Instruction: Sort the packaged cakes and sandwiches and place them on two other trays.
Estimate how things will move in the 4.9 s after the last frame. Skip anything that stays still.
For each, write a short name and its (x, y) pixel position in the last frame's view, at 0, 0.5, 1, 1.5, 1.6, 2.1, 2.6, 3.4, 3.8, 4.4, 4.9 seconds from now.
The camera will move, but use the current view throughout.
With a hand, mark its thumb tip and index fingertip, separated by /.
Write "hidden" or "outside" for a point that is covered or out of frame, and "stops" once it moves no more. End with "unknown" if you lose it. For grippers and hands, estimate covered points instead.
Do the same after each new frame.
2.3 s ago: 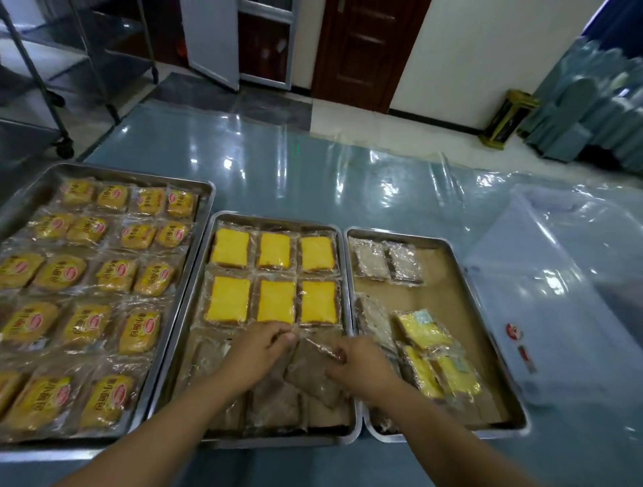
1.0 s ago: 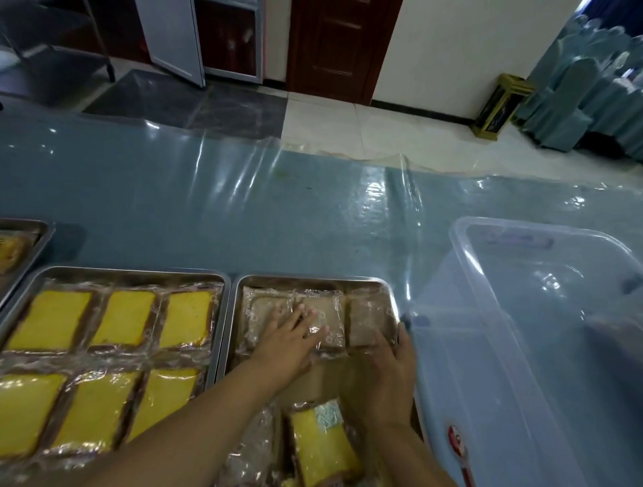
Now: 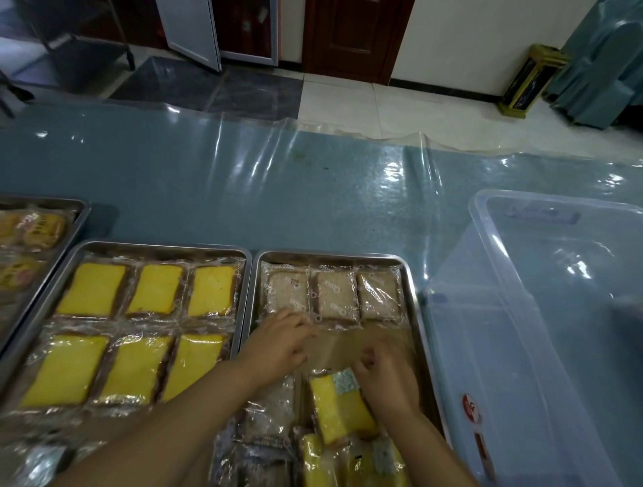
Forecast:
yellow cake packet: (342, 405) (337, 396) (209, 396) outside (142, 485) outside outside (162, 484) stops
brown sandwich packet: outside outside outside outside outside outside outside (238, 396) (345, 378) (343, 373) (342, 372)
brown sandwich packet: (269, 410) (269, 410) (269, 410) (269, 410) (269, 410) (269, 410) (269, 410) (273, 404) (274, 402) (290, 372) (284, 367)
left hand: (312, 350)/(323, 322) (279, 385)/(286, 363) (193, 387)/(202, 358) (124, 472)/(127, 430) (127, 475)/(134, 421) outside/(86, 430) outside/(79, 467) (170, 387)/(171, 361) (265, 453)/(281, 394) (283, 401)/(295, 359) (172, 418)/(181, 380)
right hand: (355, 360)/(360, 355) (348, 395)/(351, 381) (207, 399)/(206, 380) (145, 486)/(136, 460) outside/(134, 480) outside/(140, 456) outside/(141, 459) (242, 428)/(245, 420) (358, 401)/(356, 391) (353, 387)/(356, 354) (310, 389)/(312, 372)

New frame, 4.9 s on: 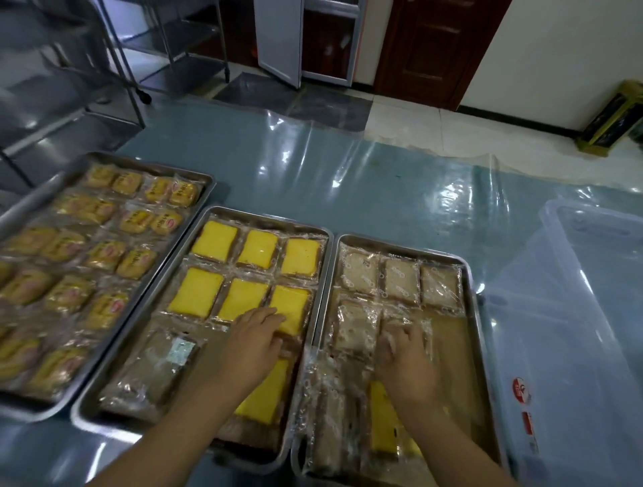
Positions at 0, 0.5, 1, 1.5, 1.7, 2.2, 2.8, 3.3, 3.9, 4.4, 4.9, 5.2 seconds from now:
brown sandwich packet: (151, 372) (166, 362) (173, 380) (240, 369) (310, 346) (457, 354) (448, 347) stops
yellow cake packet: (383, 420) (383, 420) (383, 420) (383, 420) (383, 420) (383, 420) (383, 420) (383, 420) (388, 416) (213, 358) (206, 379) (206, 381)
yellow cake packet: (414, 442) (414, 442) (414, 442) (414, 442) (414, 442) (414, 442) (414, 442) (414, 442) (431, 438) (344, 358) (281, 354) (193, 352)
left hand: (280, 332)/(287, 308) (167, 368)/(139, 339) (154, 344)/(159, 365) (213, 325)/(229, 341) (269, 314)/(278, 323) (383, 350)/(407, 323) (397, 362)/(414, 328) (394, 365)/(409, 331) (384, 398)/(388, 363) (201, 319)/(202, 310) (194, 372)/(182, 335) (191, 344)/(203, 340)
right hand: (382, 336)/(384, 326) (200, 371)/(191, 365) (172, 384)/(184, 368) (236, 381)/(244, 364) (320, 364)/(326, 343) (472, 362)/(473, 351) (444, 363)/(452, 333) (438, 368)/(442, 339) (443, 424)/(426, 402) (356, 364)/(364, 368) (290, 356)/(295, 359) (190, 360)/(174, 361)

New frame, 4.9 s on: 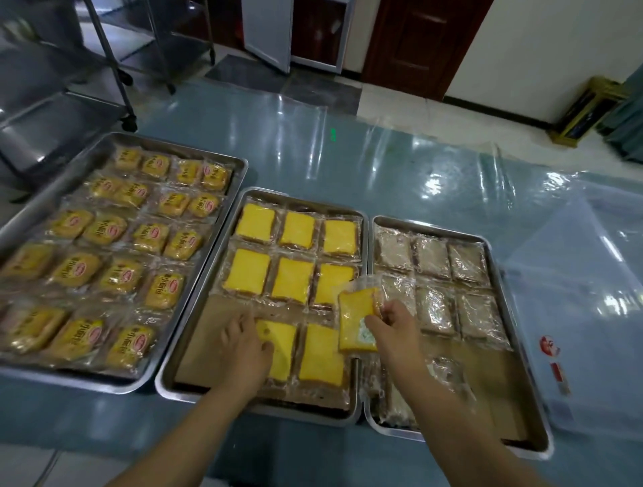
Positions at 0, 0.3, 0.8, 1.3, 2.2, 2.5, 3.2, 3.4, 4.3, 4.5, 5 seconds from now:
yellow cake packet: (359, 319) (282, 320) (211, 333) (222, 329) (219, 343) stops
brown sandwich packet: (447, 382) (447, 382) (447, 382) (447, 382) (452, 379) (464, 362) (500, 384) (503, 382) (499, 388) stops
brown sandwich packet: (399, 400) (399, 400) (399, 400) (399, 400) (421, 365) (433, 355) (453, 379) (451, 379) (446, 380) stops
brown sandwich packet: (376, 377) (376, 377) (376, 377) (376, 377) (376, 377) (376, 377) (376, 377) (376, 377) (376, 377) (382, 357) (391, 353)
left hand: (265, 342)/(249, 309) (282, 312)/(289, 309) (184, 335)/(190, 303) (256, 365)/(254, 316) (442, 396)/(426, 329) (433, 376)/(440, 332) (478, 414)/(482, 365) (477, 414)/(476, 366) (474, 404)/(476, 360) (424, 363)/(426, 323) (396, 346)/(390, 322)
right hand: (368, 321)/(376, 322) (282, 327)/(272, 327) (275, 400)/(270, 366) (277, 376)/(272, 344) (444, 410)/(448, 356) (473, 385)/(475, 380) (499, 411)/(497, 375) (483, 401)/(490, 361) (480, 398)/(497, 359) (474, 388)/(473, 356) (405, 377)/(405, 363)

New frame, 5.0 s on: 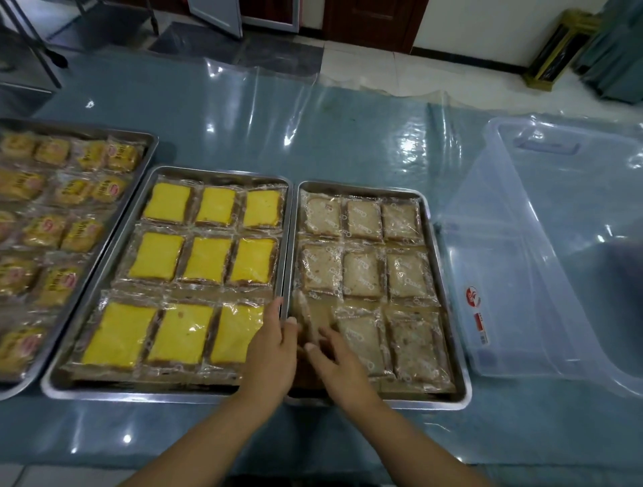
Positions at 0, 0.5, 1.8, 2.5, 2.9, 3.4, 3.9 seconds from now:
brown sandwich packet: (303, 323) (311, 333) (320, 337) (316, 347) stops
left hand: (292, 316)/(288, 292) (322, 374)/(324, 315) (355, 339)/(370, 301) (356, 306)/(356, 274) (230, 280)/(223, 248) (183, 294)/(186, 260) (170, 334)/(180, 291)
right hand: (302, 348)/(306, 332) (330, 350)/(329, 335) (401, 330)/(395, 304) (373, 301)/(374, 277) (281, 301)/(275, 275) (229, 298)/(234, 271) (213, 335)/(218, 299)

